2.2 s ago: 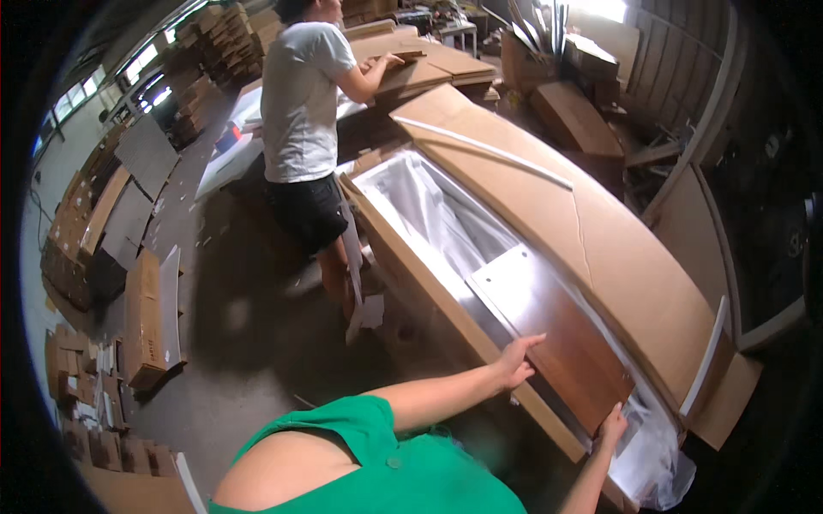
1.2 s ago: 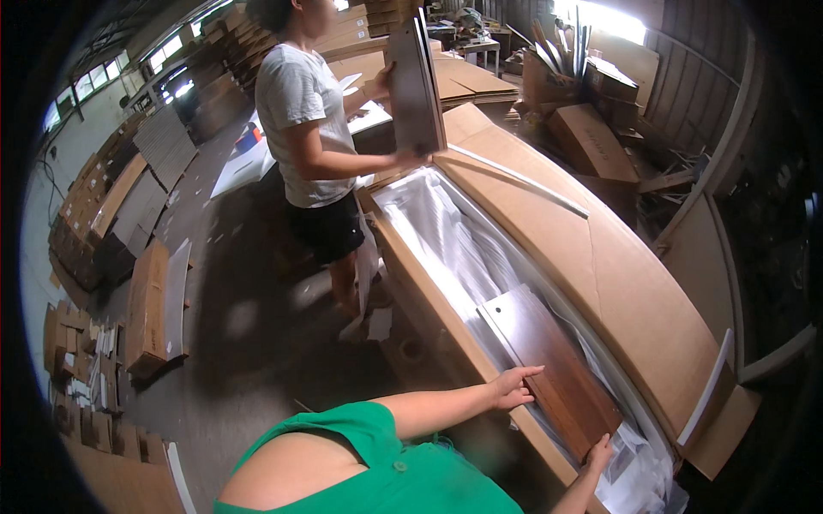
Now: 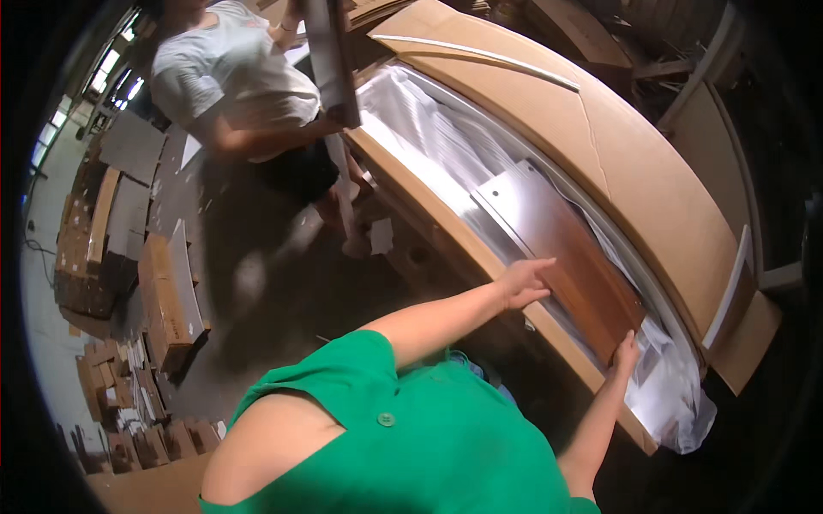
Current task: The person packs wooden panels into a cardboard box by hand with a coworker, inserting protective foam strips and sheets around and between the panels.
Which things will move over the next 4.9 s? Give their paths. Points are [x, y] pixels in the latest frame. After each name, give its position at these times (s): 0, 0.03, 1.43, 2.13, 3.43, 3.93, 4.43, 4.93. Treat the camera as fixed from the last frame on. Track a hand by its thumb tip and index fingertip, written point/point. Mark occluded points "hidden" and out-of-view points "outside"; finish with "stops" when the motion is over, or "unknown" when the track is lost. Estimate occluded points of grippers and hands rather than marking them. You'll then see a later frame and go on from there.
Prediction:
long brown wooden panel: [562, 257] [561, 256] [574, 262] [572, 266] [574, 277] [576, 268] [570, 269] [566, 266]
long brown wooden panel: [331, 58] [331, 58] [331, 58] [415, 129] [450, 141] [454, 143] [418, 151] [418, 151]
brown wooden panel with holes: hidden hidden [366, 16] [366, 16] [366, 16] [366, 16] [366, 16] [458, 133]
left hand: [550, 261]/[554, 268] [550, 261]/[552, 267] [564, 270]/[560, 278] [397, 143]/[393, 153] [472, 209]/[470, 171] [460, 214]/[458, 170] [460, 209]/[453, 188] [458, 208]/[452, 187]
right hand: [631, 331]/[624, 337] [631, 331]/[624, 336] [649, 332]/[642, 339] [646, 337]/[636, 342] [647, 342]/[640, 350] [634, 343]/[648, 341] [625, 343]/[639, 339] [621, 340]/[638, 332]

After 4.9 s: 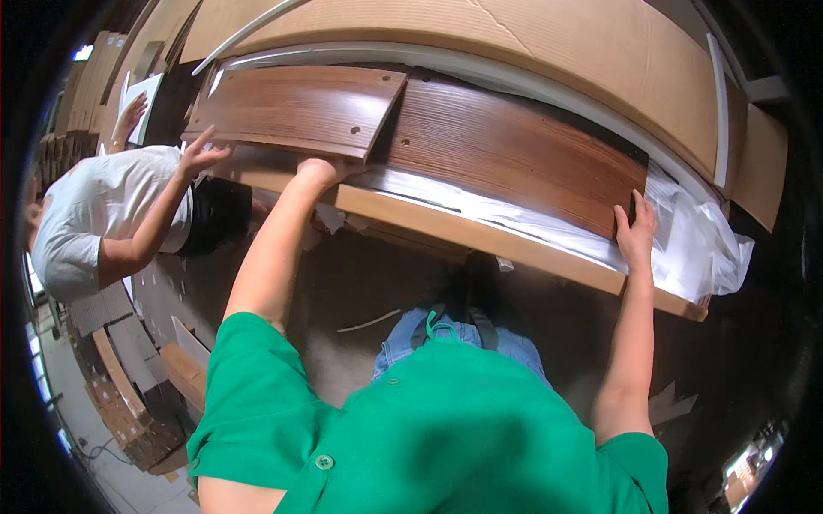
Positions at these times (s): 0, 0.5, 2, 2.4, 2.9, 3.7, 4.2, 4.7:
brown wooden panel with holes: [296, 109] [303, 99] [322, 100] [302, 111] stops
left hand: [368, 164]/[351, 144] [362, 161]/[342, 148] [405, 156]/[402, 145] [395, 170]/[390, 147] [397, 159]/[391, 142] [333, 162]/[334, 158] [343, 166]/[338, 171] [292, 151]/[325, 167]
right hand: [620, 209]/[635, 192] [614, 224]/[631, 193] [680, 243]/[685, 233] [667, 236]/[676, 228] [634, 217]/[643, 193] [484, 176]/[486, 143] [376, 160]/[357, 129] [449, 144]/[456, 117]

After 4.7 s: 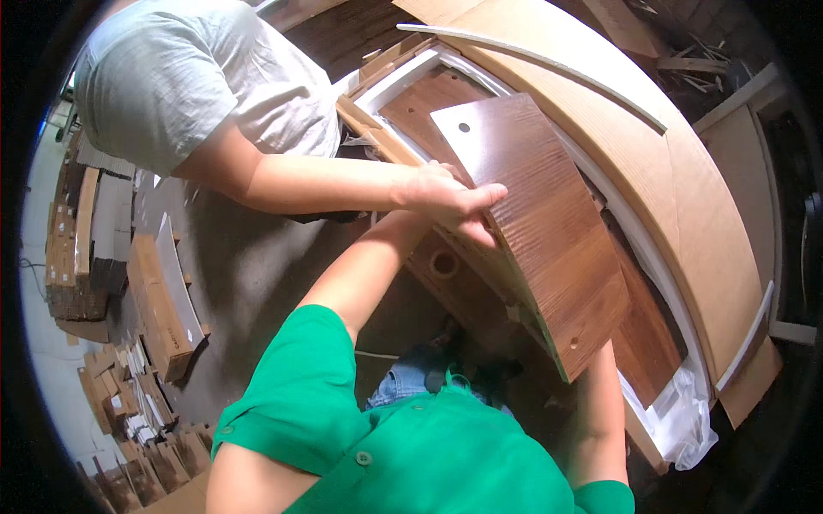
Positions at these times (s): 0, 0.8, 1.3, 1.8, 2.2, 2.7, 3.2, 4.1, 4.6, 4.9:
short brown wooden panel: [540, 225] [604, 248] [625, 300] [611, 279] [608, 272] stops
left hand: [486, 198]/[508, 237] [514, 224]/[540, 214] [522, 250]/[523, 231] [518, 241]/[526, 214] [525, 247]/[531, 223] [525, 245]/[524, 229] [525, 248]/[528, 236] [536, 254]/[545, 245] [535, 259]/[545, 246] [537, 263]/[547, 250]
right hand: [594, 278]/[598, 253] [665, 332]/[656, 319] [686, 351]/[683, 343] [671, 323]/[665, 314] [664, 321]/[667, 320] [640, 326]/[661, 318] [635, 338]/[648, 327] [605, 339]/[604, 344] [610, 338]/[601, 347] [599, 342]/[596, 347]

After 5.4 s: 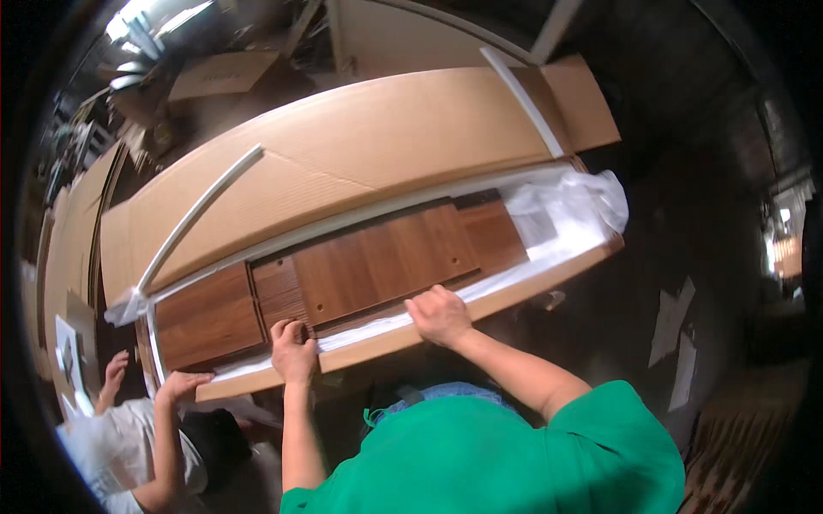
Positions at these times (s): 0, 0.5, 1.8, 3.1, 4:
short white foam strip: [526, 100] [526, 100] [397, 121] [354, 165] [354, 165]
right hand: [409, 308]/[421, 312] [536, 231]/[535, 224] [482, 136]/[472, 121] [531, 235]/[528, 230] [548, 209]/[549, 195]

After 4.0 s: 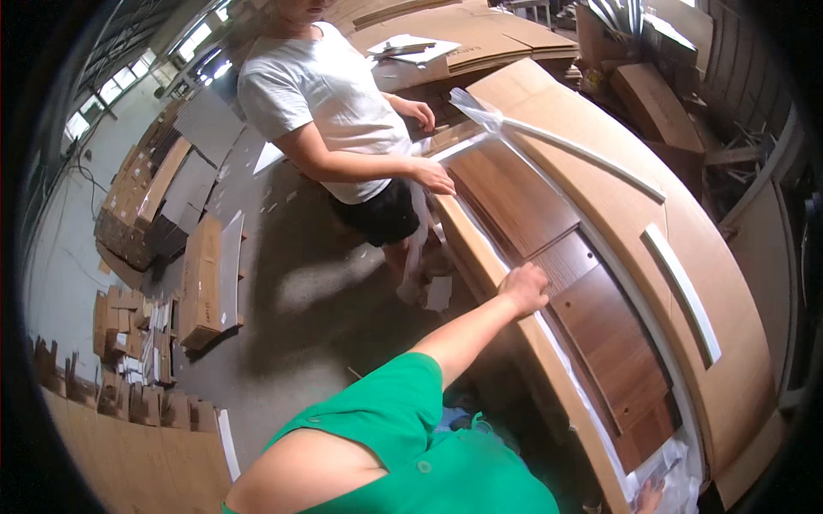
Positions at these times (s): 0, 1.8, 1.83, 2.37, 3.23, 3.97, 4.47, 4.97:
small thin white foam square: hidden hidden hidden hidden hidden hidden [497, 110] [500, 221]
large thick white foam square: hidden hidden hidden hidden hidden hidden [495, 137] [470, 261]
left hand: [544, 297]/[541, 290] [549, 294]/[551, 289] [548, 294]/[551, 289] [559, 292]/[560, 287] [279, 291]/[278, 292] [348, 242]/[356, 241] [464, 297]/[483, 286] [429, 214]/[452, 214]
right hand: [656, 481]/[669, 477] [636, 432]/[631, 436] [637, 432]/[632, 436] [657, 400]/[655, 403] [659, 337]/[666, 331] [605, 357]/[614, 349] [627, 357]/[627, 350] [564, 253]/[582, 233]

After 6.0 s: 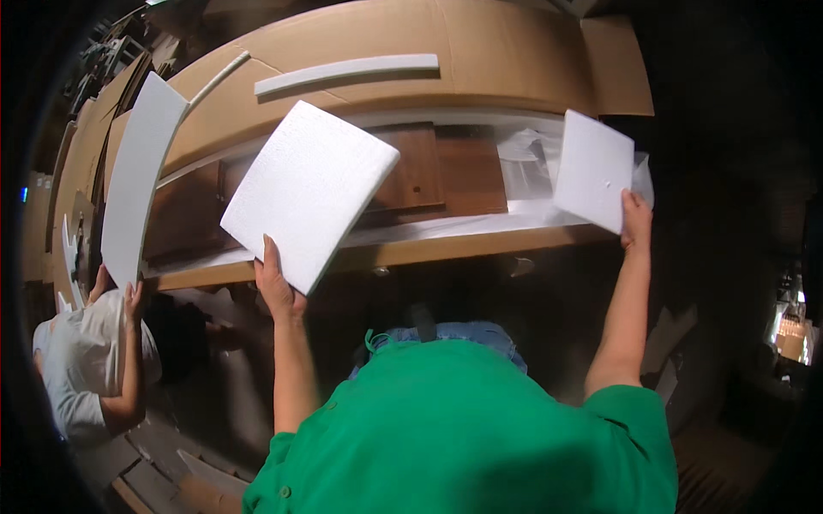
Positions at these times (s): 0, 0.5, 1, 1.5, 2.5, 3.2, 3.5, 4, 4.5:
small thin white foam square: [594, 171] [498, 161] [475, 173] [477, 192] [482, 135] [494, 146] [498, 146] stops
large thick white foam square: [310, 193] [306, 181] [376, 162] [538, 128] [595, 170] [560, 183] [560, 187] [554, 171] [553, 170]
left hand: [267, 241]/[269, 231] [283, 239]/[290, 223] [343, 219]/[341, 204] [539, 204]/[517, 186] [470, 180]/[478, 154] [478, 202]/[489, 175] unknown
right hand: [622, 190]/[620, 189] [532, 162]/[528, 163] [500, 168]/[508, 169] [593, 168]/[580, 156] [600, 202]/[598, 209] [597, 190]/[615, 169] [605, 184]/[619, 176] [601, 171]/[608, 164] [558, 179]/[560, 154]

